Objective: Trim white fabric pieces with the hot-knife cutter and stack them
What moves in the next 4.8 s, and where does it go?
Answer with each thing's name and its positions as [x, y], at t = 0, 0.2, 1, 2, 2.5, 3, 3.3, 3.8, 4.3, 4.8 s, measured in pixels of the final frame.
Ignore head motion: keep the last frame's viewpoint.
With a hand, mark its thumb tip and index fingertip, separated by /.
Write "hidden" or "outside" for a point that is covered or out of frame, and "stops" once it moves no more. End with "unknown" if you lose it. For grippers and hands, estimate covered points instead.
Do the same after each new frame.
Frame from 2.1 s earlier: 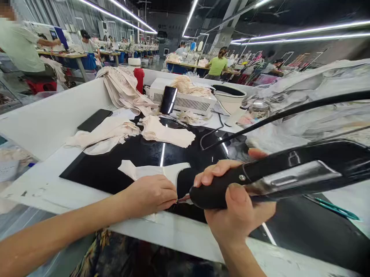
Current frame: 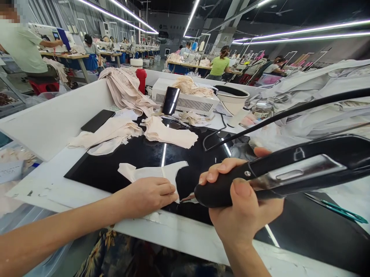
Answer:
black hot-knife cutter: [282, 171] [279, 170] [274, 169] [280, 180] [268, 144] [258, 142] [259, 140] [264, 139] [263, 141] [261, 145]
white fabric piece: [157, 173] [158, 173] [158, 173] [159, 181] [152, 195] [151, 195] stops
left hand: [169, 197]/[175, 199] [169, 197]/[176, 198] [169, 197]/[177, 200] [158, 200]/[169, 207] [178, 182]/[184, 186] [182, 181]/[185, 181] stops
right hand: [230, 170]/[257, 152] [228, 169]/[255, 150] [222, 166]/[250, 149] [227, 180]/[250, 157] [236, 139]/[249, 142] [223, 140]/[237, 141] [222, 141]/[238, 139] [226, 139]/[243, 139] [227, 142]/[242, 140] [223, 146]/[240, 144]

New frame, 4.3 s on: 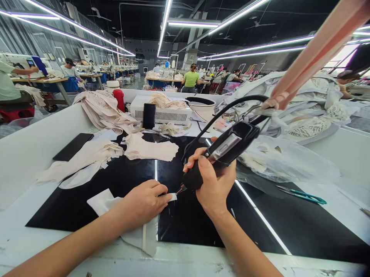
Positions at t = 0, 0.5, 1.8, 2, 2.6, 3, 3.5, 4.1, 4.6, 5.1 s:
black hot-knife cutter: [222, 151] [221, 154] [212, 151] [215, 151] [220, 153] [217, 160] [225, 159] [234, 176] [235, 182] [235, 184]
white fabric piece: [136, 222] [135, 223] [139, 220] [139, 220] [138, 219] [138, 220] [137, 219] [124, 199] [123, 198] [126, 200]
left hand: [166, 201]/[170, 198] [166, 200]/[170, 198] [159, 203]/[163, 205] [158, 203]/[162, 207] [158, 204]/[162, 207] [158, 205]/[162, 207] [156, 204]/[161, 207] [137, 209]/[152, 211] [142, 208]/[152, 212] [164, 246]/[163, 213]
right hand: [195, 154]/[207, 151] [192, 159]/[206, 155] [184, 155]/[201, 143] [188, 154]/[204, 146] [192, 153]/[206, 148] [189, 161]/[206, 148] [194, 160]/[211, 148] [194, 178]/[217, 161] [190, 181]/[215, 172] [187, 185]/[213, 171]

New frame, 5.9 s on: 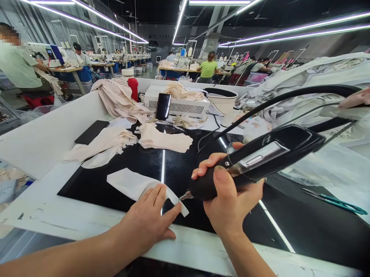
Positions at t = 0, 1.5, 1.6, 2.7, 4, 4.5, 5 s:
black hot-knife cutter: [257, 160] [248, 159] [238, 156] [229, 147] [245, 131] [292, 174] [274, 182]
white fabric piece: [140, 185] [146, 182] [145, 182] [147, 181] [157, 187] [155, 193] [149, 192]
left hand: [173, 239]/[177, 203] [167, 240]/[172, 210] [168, 239]/[173, 211] [167, 238]/[173, 209] [142, 190]/[153, 194] [154, 197]/[155, 200] [174, 219]/[171, 226]
right hand: [212, 161]/[233, 146] [202, 159]/[228, 146] [198, 157]/[222, 144] [194, 148]/[215, 137] [197, 143]/[228, 135] [233, 172]/[257, 155] [221, 182]/[240, 175]

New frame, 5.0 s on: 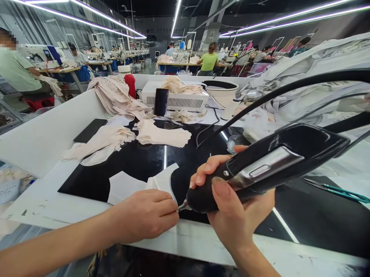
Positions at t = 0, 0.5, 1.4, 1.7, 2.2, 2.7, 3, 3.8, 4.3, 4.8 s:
black hot-knife cutter: [263, 169] [260, 166] [252, 164] [247, 156] [239, 150] [234, 145] [230, 145] [240, 155] [240, 155] [229, 147]
white fabric piece: [147, 187] [147, 186] [148, 186] [149, 185] [149, 185] [148, 184] [148, 184] [156, 210] stops
left hand: [172, 212]/[169, 219] [167, 205]/[173, 206] [163, 206]/[173, 208] [161, 204]/[174, 207] [159, 200]/[173, 206] [160, 200]/[174, 206] [160, 200]/[174, 206] [164, 202]/[166, 203] [160, 201]/[168, 201] [160, 200]/[169, 202]
right hand: [211, 172]/[231, 164] [211, 171]/[237, 150] [212, 162]/[239, 144] [204, 155]/[233, 138] [200, 151]/[228, 136] [193, 145]/[222, 134] [191, 147]/[216, 135] [197, 159]/[223, 141] [195, 158]/[223, 140] [189, 149]/[216, 136]

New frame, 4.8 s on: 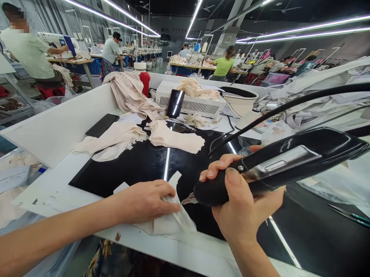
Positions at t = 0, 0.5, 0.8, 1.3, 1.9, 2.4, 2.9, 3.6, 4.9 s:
black hot-knife cutter: [272, 166] [265, 161] [265, 162] [268, 162] [264, 156] [257, 152] [248, 146] [268, 137] [275, 137]
white fabric piece: [163, 217] [163, 218] [162, 216] [158, 213] [158, 213] [159, 212] [158, 212] [159, 202] [169, 169]
left hand: [169, 207]/[178, 209] [169, 207]/[178, 208] [177, 201]/[175, 203] [168, 197]/[173, 198] [168, 202]/[175, 200] [167, 202]/[176, 199] [168, 202]/[176, 200] [170, 183]/[177, 183] [161, 143]/[162, 156]
right hand: [219, 162]/[250, 150] [214, 157]/[241, 152] [215, 158]/[243, 150] [214, 158]/[245, 146] [212, 151]/[246, 142] [210, 146]/[239, 140] [203, 141]/[228, 140] [245, 150]/[283, 136] [165, 152]/[160, 160]

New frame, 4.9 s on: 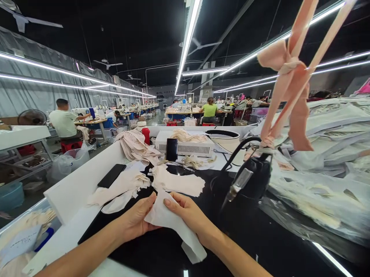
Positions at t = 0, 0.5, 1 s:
white fabric piece: [171, 217] [174, 186] [174, 182]
left hand: [161, 189]/[164, 203] [165, 167]/[160, 176] [161, 171]/[157, 171]
right hand: [162, 199]/[161, 207] [177, 181]/[180, 184] unknown

